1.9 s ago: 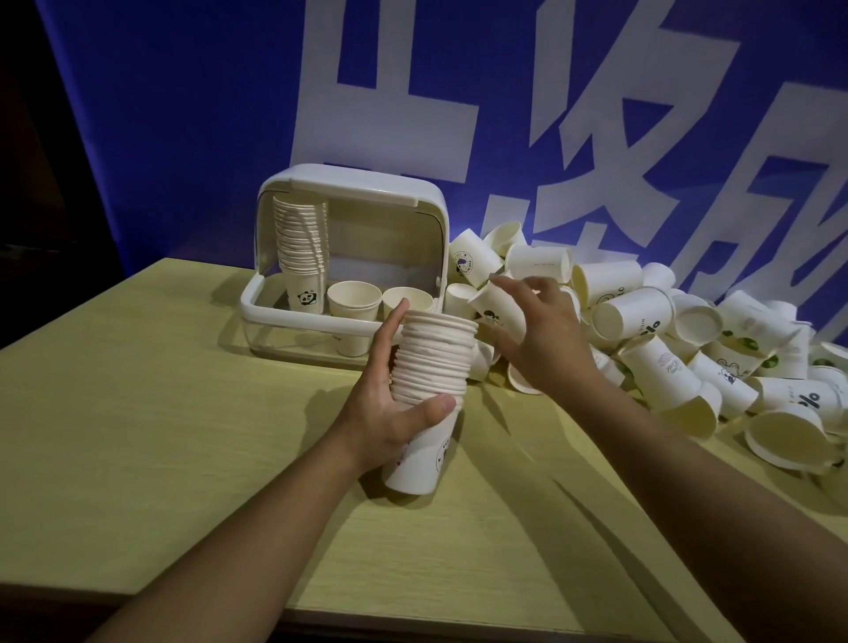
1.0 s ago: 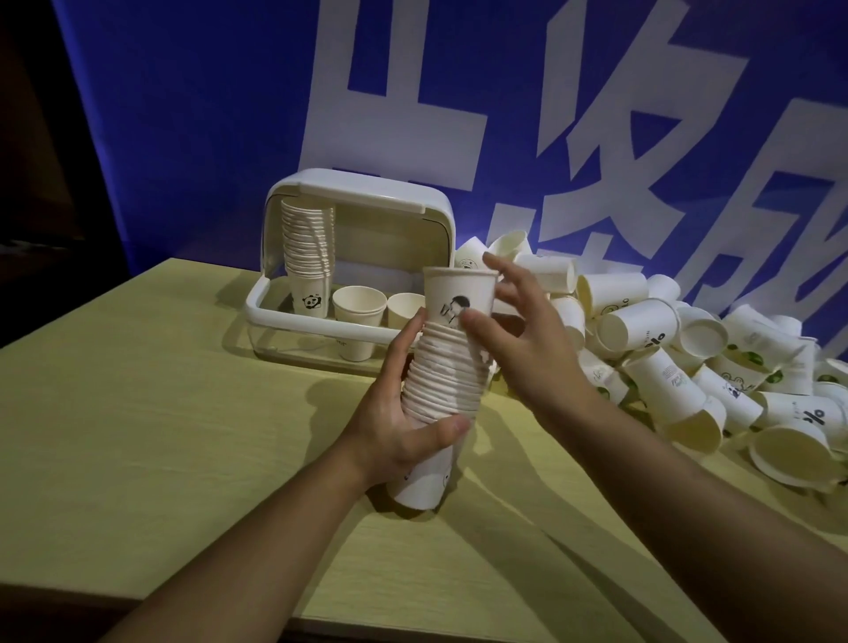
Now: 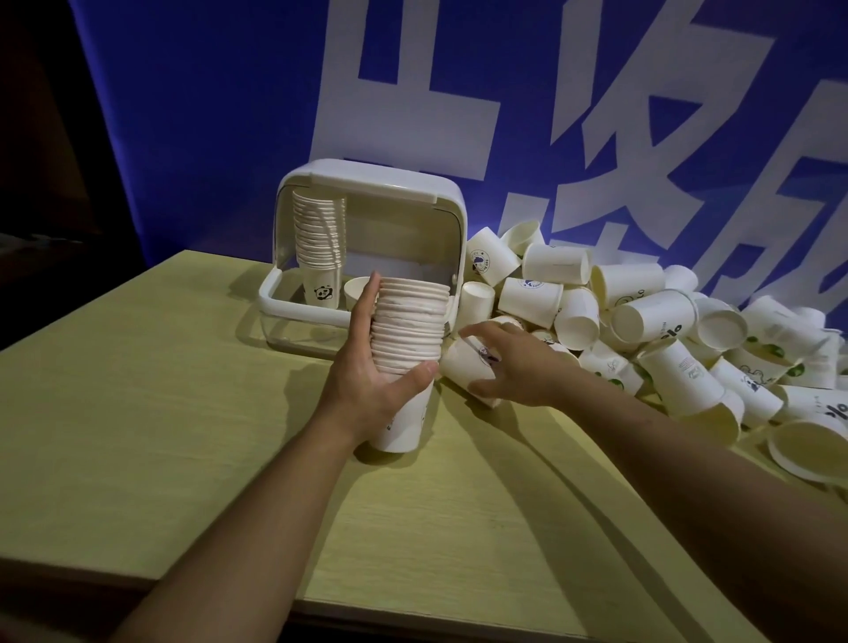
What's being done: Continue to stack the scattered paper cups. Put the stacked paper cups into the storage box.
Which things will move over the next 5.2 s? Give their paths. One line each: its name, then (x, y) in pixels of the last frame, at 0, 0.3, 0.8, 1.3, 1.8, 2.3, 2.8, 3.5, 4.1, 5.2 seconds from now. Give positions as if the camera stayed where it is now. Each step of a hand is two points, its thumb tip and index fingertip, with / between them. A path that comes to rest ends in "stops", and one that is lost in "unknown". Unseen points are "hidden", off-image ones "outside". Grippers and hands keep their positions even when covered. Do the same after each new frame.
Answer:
tall stack of paper cups: (405, 362) (426, 377) (429, 381) (402, 356) (374, 207) (371, 273) (377, 277) stops
white paper cup: (472, 369) (503, 324) (449, 282) hidden hidden hidden hidden hidden hidden hidden
paper cup with dark blue print: (531, 301) (531, 301) (531, 301) (531, 301) (531, 301) (531, 301) (531, 301) (505, 382) (499, 390) (507, 373)
paper cup with percent sign: (653, 317) (653, 317) (653, 317) (653, 317) (653, 317) (653, 317) (653, 317) (653, 317) (626, 349) (531, 316)
left hand: (440, 367)/(382, 269) (457, 392)/(412, 282) (464, 399)/(417, 287) (422, 343)/(366, 277) (405, 224)/(312, 142) (394, 288)/(348, 245) (420, 330)/(408, 302) (486, 414)/(487, 340) (521, 415)/(511, 346) (559, 386)/(515, 280)
right hand: (468, 387)/(460, 330) (498, 342)/(510, 278) (457, 284)/(479, 247) (447, 347)/(438, 335) (450, 369)/(437, 366) (450, 368)/(437, 366) (503, 351)/(496, 341) (507, 366)/(527, 349) (605, 353)/(621, 331) (538, 330)/(564, 279)

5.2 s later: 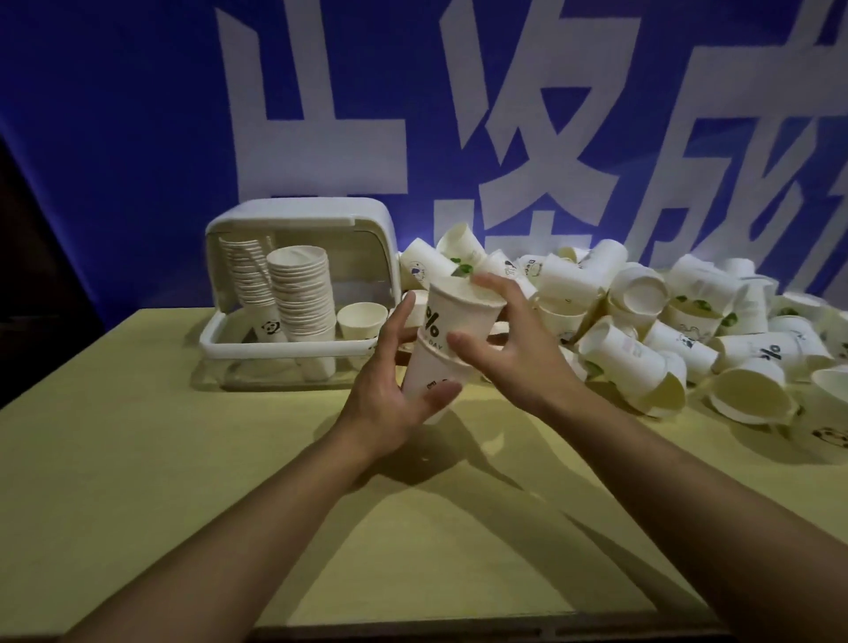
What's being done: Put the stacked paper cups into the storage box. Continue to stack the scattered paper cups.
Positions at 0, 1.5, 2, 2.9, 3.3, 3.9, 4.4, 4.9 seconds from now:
tall stack of paper cups: (305, 308) (308, 300) (310, 305) (311, 280) (311, 284) (311, 284) hidden hidden
panda paper cup, base of a stack: (824, 414) (824, 414) (824, 414) (824, 414) (824, 414) (824, 414) (824, 414) (842, 406)
left hand: (470, 380)/(411, 289) (295, 220)/(280, 214) (329, 254)/(265, 233) (337, 282)/(286, 265) (307, 265)/(278, 260) (538, 427)/(544, 420) (817, 479)/(834, 473) (796, 413)/(803, 411)
right hand: (445, 331)/(467, 278) (388, 399)/(373, 404) (387, 400)/(372, 406) (390, 405)/(374, 409) (392, 404)/(377, 411) (584, 450)/(563, 445) outside (815, 410)/outside

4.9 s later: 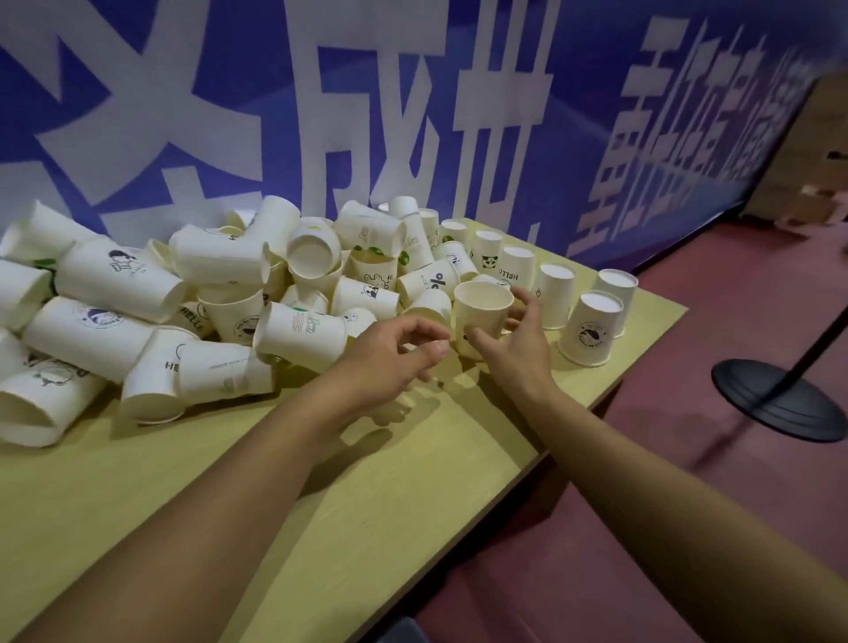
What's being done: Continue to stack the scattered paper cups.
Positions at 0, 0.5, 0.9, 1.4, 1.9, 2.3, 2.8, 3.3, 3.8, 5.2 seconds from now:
panda paper cup, base of a stack: (481, 316) (462, 371) (475, 395) (483, 419) (478, 421) (459, 408) (423, 371) (428, 379) (450, 407) (446, 398)
paper cup with round dark logo: (591, 327) (591, 327) (591, 327) (563, 317) (515, 324) (482, 335) hidden hidden hidden hidden
white printed paper cup: (492, 280) (492, 280) (492, 280) (492, 280) (492, 280) (492, 280) (492, 280) (481, 328) (471, 308) hidden
left hand: (445, 341)/(450, 337) (485, 338)/(458, 293) (513, 385)/(478, 305) (519, 414)/(504, 329) (517, 418)/(485, 308) (495, 396)/(455, 300) (443, 337)/(414, 305) (445, 361)/(428, 312) (461, 389)/(459, 331) (452, 376)/(443, 325)
right hand: (465, 326)/(512, 286) (454, 377)/(485, 321) (584, 327)/(601, 304) (573, 317)/(609, 315) (512, 355)/(560, 269) (508, 344)/(509, 312) (492, 314)/(488, 295) (470, 309)/(485, 285) (482, 302)/(508, 231) (550, 280)/(562, 276)

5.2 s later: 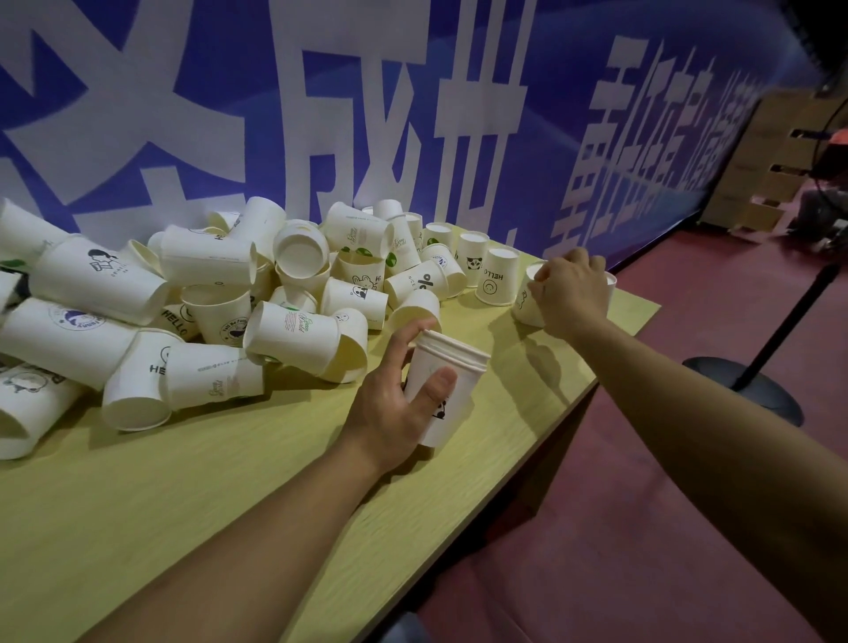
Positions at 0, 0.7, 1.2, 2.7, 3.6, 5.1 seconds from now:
panda paper cup, base of a stack: (444, 391) (442, 392) (440, 391) (407, 365) (419, 373) (428, 379)
paper cup with rabbit drawing: (533, 297) (490, 343) (478, 289) hidden hidden hidden
paper cup with round blue logo: (415, 313) (415, 313) (415, 313) (454, 262) hidden hidden
HELLO paper cup: (606, 289) (606, 289) (606, 289) (606, 289) (606, 289) (472, 315)
left hand: (451, 367)/(440, 319) (449, 370)/(436, 320) (452, 371)/(436, 312) (416, 344)/(378, 292) (428, 354)/(395, 298) (435, 362)/(411, 305)
right hand: (535, 278)/(545, 274) (488, 372)/(492, 307) (479, 298)/(505, 241) (452, 267)/(491, 221) (497, 288)/(492, 278) (462, 325)/(464, 275)

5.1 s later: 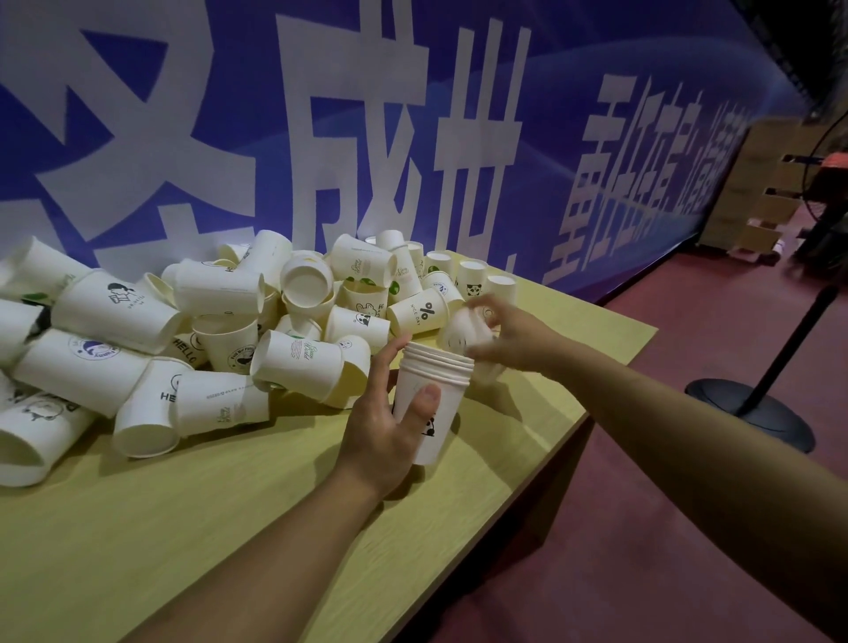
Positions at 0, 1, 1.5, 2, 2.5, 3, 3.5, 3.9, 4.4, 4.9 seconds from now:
panda paper cup, base of a stack: (428, 404) (405, 386) (411, 388) (418, 392) (401, 386) (404, 380) (418, 386) (458, 366) (465, 358) (430, 338)
HELLO paper cup: (470, 342) (408, 330) hidden hidden hidden hidden hidden hidden hidden hidden
HELLO paper cup: (498, 290) (494, 301) (484, 333) (477, 326) (400, 330) hidden hidden hidden hidden hidden
paper cup with panda print: (470, 280) (470, 280) (470, 280) (470, 280) (470, 280) (472, 281) (488, 292) (505, 340) (497, 272) (435, 282)
left hand: (435, 388)/(411, 333) (409, 365)/(372, 313) (413, 369)/(379, 315) (422, 374)/(390, 318) (403, 365)/(359, 314) (403, 359)/(369, 313) (417, 372)/(386, 319) (462, 349)/(431, 299) (469, 347)/(447, 295) (429, 326)/(391, 285)
right hand: (462, 351)/(463, 302) (490, 306)/(500, 277) (488, 340)/(511, 303) (475, 349)/(477, 290) (438, 344)/(426, 319) (468, 286)/(477, 262) (492, 285)/(506, 278) (499, 362)/(484, 310) (483, 293)/(509, 251) (473, 309)/(460, 296)

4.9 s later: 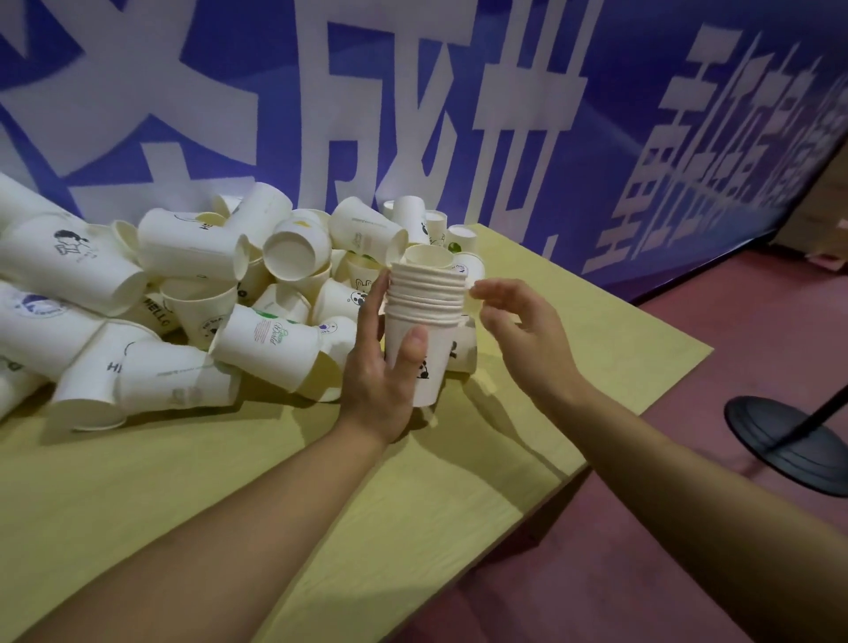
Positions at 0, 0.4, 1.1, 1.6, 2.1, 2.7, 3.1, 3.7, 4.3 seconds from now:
panda paper cup, base of a stack: (423, 338) (404, 332) (460, 367) (447, 363) (426, 338) (440, 340) (453, 353) (435, 341) (391, 317)
paper cup with percent sign: (461, 346) (465, 343) (502, 250) (464, 258) hidden hidden hidden hidden hidden
paper cup with round blue logo: (469, 272) (469, 272) (469, 272) (469, 272) (469, 272) (469, 268) (504, 260) (449, 276) hidden
left hand: (422, 325)/(385, 266) (404, 322)/(363, 270) (456, 360)/(443, 290) (451, 353)/(431, 285) (431, 327)/(398, 270) (446, 333)/(414, 272) (465, 351)/(436, 281) (437, 333)/(412, 275) (384, 310)/(358, 272)
right hand: (485, 305)/(472, 287) (460, 361)/(460, 308) (490, 256)/(534, 208) (471, 269)/(508, 197) (490, 275)/(487, 250) (452, 285)/(485, 246) (482, 287)/(519, 230) (494, 290)/(476, 271) (412, 283)/(448, 244)

